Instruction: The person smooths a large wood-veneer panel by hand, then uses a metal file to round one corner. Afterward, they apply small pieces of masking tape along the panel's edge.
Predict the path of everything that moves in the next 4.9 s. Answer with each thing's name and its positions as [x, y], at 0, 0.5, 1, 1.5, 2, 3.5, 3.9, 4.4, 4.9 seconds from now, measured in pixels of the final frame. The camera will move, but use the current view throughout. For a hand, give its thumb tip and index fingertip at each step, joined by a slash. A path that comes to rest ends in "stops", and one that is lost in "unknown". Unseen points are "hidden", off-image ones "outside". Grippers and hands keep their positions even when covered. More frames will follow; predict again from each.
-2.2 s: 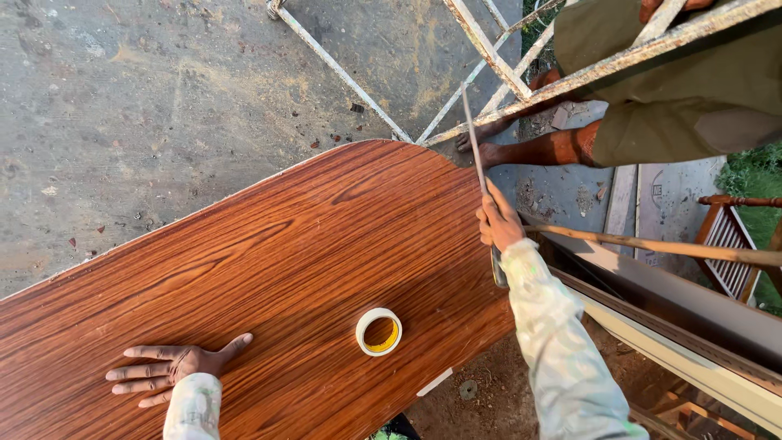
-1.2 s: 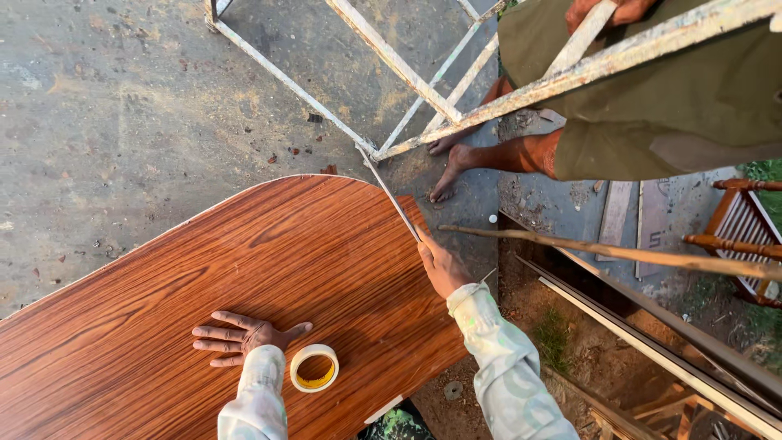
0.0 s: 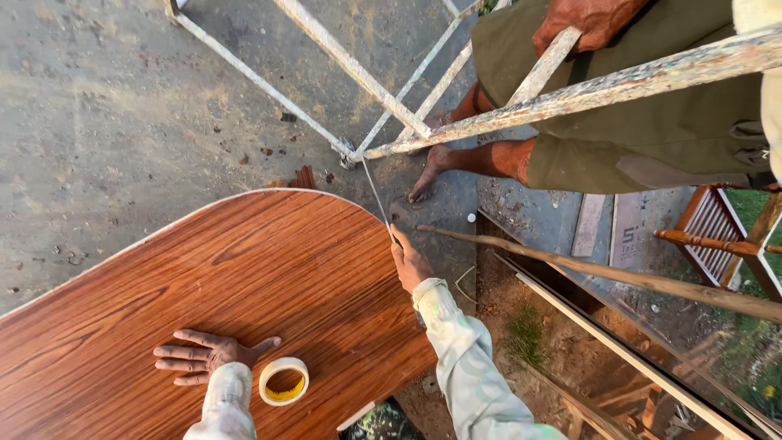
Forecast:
flat metal file with black and yellow handle: [393, 238] [409, 276] [413, 265] [419, 297] [416, 278] [421, 315] [421, 303] [364, 307] [336, 334]
left hand: [276, 330]/[155, 324] [279, 328]/[155, 325] [280, 323]/[150, 318] [284, 324]/[151, 318] [285, 318]/[148, 314] [292, 321]/[150, 315] [288, 320]/[147, 318] [286, 328]/[151, 322] [276, 338]/[128, 330]
right hand: [389, 234]/[387, 213] [413, 279]/[411, 249] [407, 256]/[409, 239] [419, 301]/[421, 276] [412, 266]/[411, 248] [416, 302]/[418, 280] [417, 284]/[418, 267] [353, 331]/[365, 297] [244, 420]/[241, 386]

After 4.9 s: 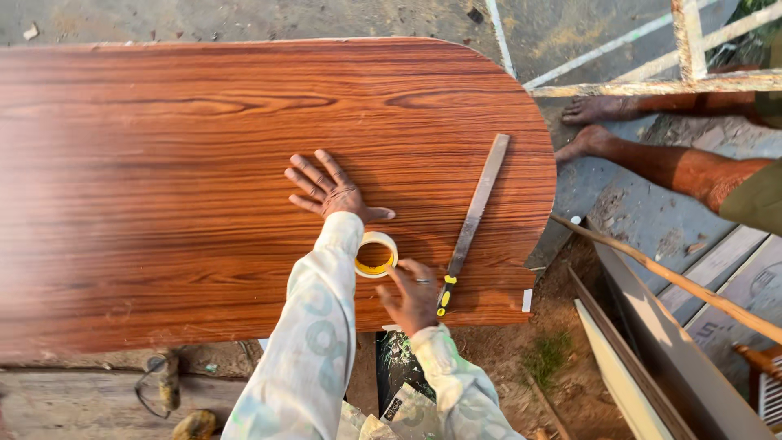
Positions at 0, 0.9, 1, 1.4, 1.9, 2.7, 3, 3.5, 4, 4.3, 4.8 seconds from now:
roll of masking tape with yellow core: [374, 254] outside outside outside outside outside outside outside outside outside outside
left hand: [414, 206]/[297, 116] outside outside outside outside outside outside outside outside outside outside
right hand: [359, 262]/[372, 229] outside outside outside outside outside outside outside outside outside outside

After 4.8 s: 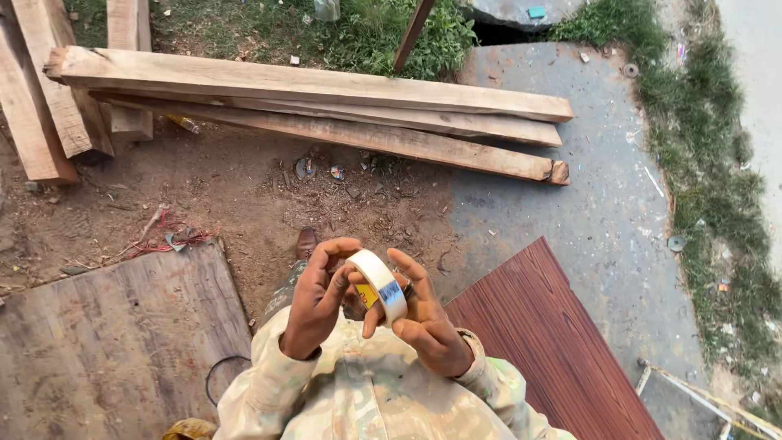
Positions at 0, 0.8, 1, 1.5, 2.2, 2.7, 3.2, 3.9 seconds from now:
roll of masking tape with yellow core: [376, 287] [392, 180] [401, 182] [402, 188] [413, 199] [409, 205] [420, 226] [399, 219]
left hand: [346, 269]/[354, 247] [371, 160]/[395, 168] [379, 156]/[403, 161] [382, 157]/[406, 161] [393, 172]/[418, 193] [393, 177]/[421, 184] [401, 207]/[438, 142] [376, 166]/[391, 198]
right hand: [397, 323]/[394, 249] [396, 210]/[426, 155] [410, 212]/[440, 160] [416, 213]/[424, 180] [423, 224]/[464, 177] [418, 236]/[456, 186] [411, 275]/[456, 221] [415, 270]/[424, 206]

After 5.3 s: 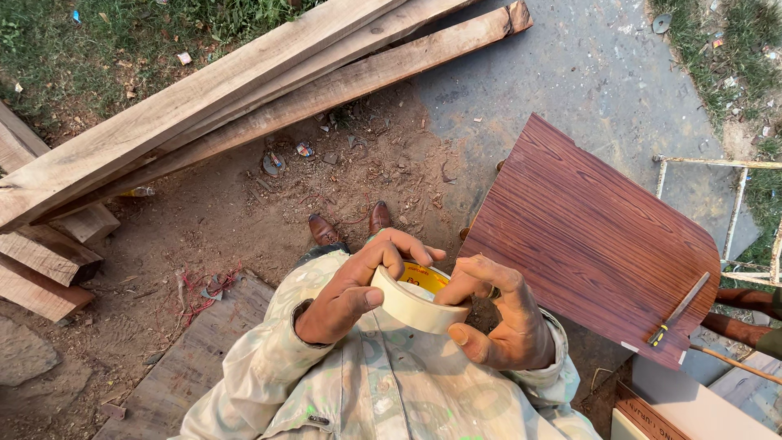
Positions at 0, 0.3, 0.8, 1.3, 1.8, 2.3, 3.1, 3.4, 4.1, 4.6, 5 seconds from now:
roll of masking tape with yellow core: [419, 297] [416, 299] [413, 301] [437, 298] [448, 276] [426, 300] [428, 311] [431, 321] [429, 316] [424, 302] [424, 291]
left hand: [378, 287]/[387, 281] [366, 280]/[386, 280] [359, 271]/[384, 280] [385, 307]/[404, 301] [416, 330]/[432, 284] [396, 326]/[406, 277] [400, 334]/[402, 280] [399, 325]/[407, 291] [395, 313]/[403, 282] [390, 293]/[409, 263] [398, 283]/[415, 261]
right hand: [457, 335]/[470, 259] [460, 329]/[471, 259] [457, 330]/[463, 261] [499, 289]/[484, 245] [482, 243]/[467, 230] [467, 327]/[450, 291] [436, 347]/[489, 314] [429, 351]/[478, 330] [428, 348]/[472, 327] [418, 326]/[459, 312] [405, 303]/[437, 289]

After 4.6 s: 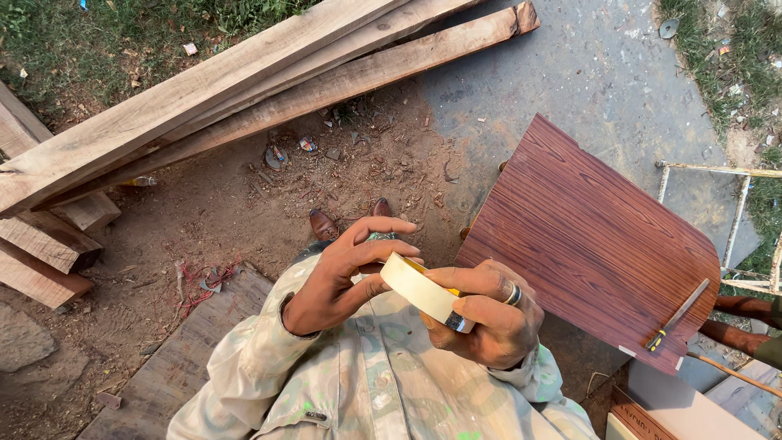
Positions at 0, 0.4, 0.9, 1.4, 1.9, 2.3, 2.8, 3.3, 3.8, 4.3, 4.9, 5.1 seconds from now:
roll of masking tape with yellow core: [426, 292] [426, 282] [425, 278] [427, 279] [431, 277] [430, 277] [417, 273] [413, 294] [405, 280] [407, 274] [400, 257] [398, 258]
left hand: [392, 282]/[411, 253] [399, 273]/[418, 251] [397, 266]/[417, 248] [391, 268]/[410, 240] [396, 269]/[411, 241] [395, 273]/[409, 245] [388, 270]/[398, 242] [381, 278]/[392, 256] [371, 264]/[382, 250] [374, 258]/[390, 245] [371, 245]/[383, 229] [368, 247]/[378, 230]
right hand: [419, 316]/[462, 301] [407, 292]/[440, 277] [400, 302]/[445, 266] [419, 305]/[457, 280] [426, 297]/[464, 276] [421, 306]/[463, 280] [455, 301]/[459, 278] [459, 305]/[462, 292] [448, 285]/[454, 270] [445, 276]/[456, 264] [444, 271]/[447, 242] [440, 270]/[445, 252]

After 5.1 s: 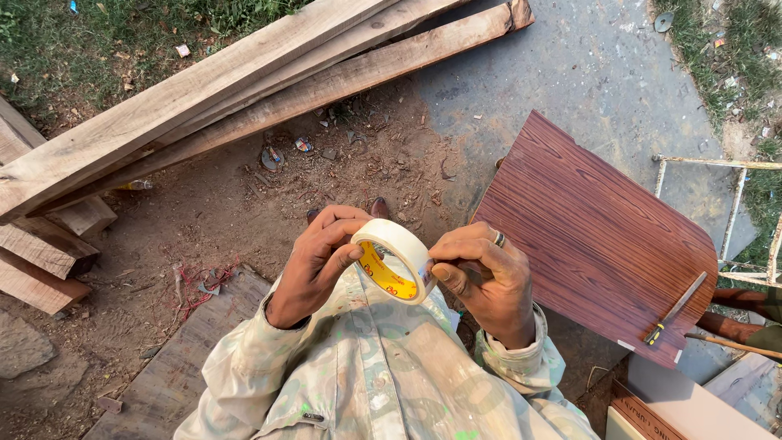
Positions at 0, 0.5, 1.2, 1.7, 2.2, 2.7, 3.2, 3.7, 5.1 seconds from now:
roll of masking tape with yellow core: [392, 260] [382, 257] [370, 256] [365, 261] [366, 259] [368, 261] [374, 263] [379, 259] [443, 166]
left hand: [362, 249]/[372, 232] [353, 245]/[359, 227] [350, 233]/[364, 225] [336, 240]/[343, 217] [339, 236]/[346, 215] [343, 234]/[353, 222] [353, 232]/[364, 223] [357, 227]/[369, 223] [433, 148]/[447, 163]
right hand: [433, 271]/[438, 254] [419, 258]/[427, 251] [406, 293]/[413, 283] [401, 280]/[414, 271] [399, 272]/[410, 271] [394, 292]/[404, 281] [397, 298]/[408, 289] [403, 306]/[411, 292] [530, 172]/[523, 158]

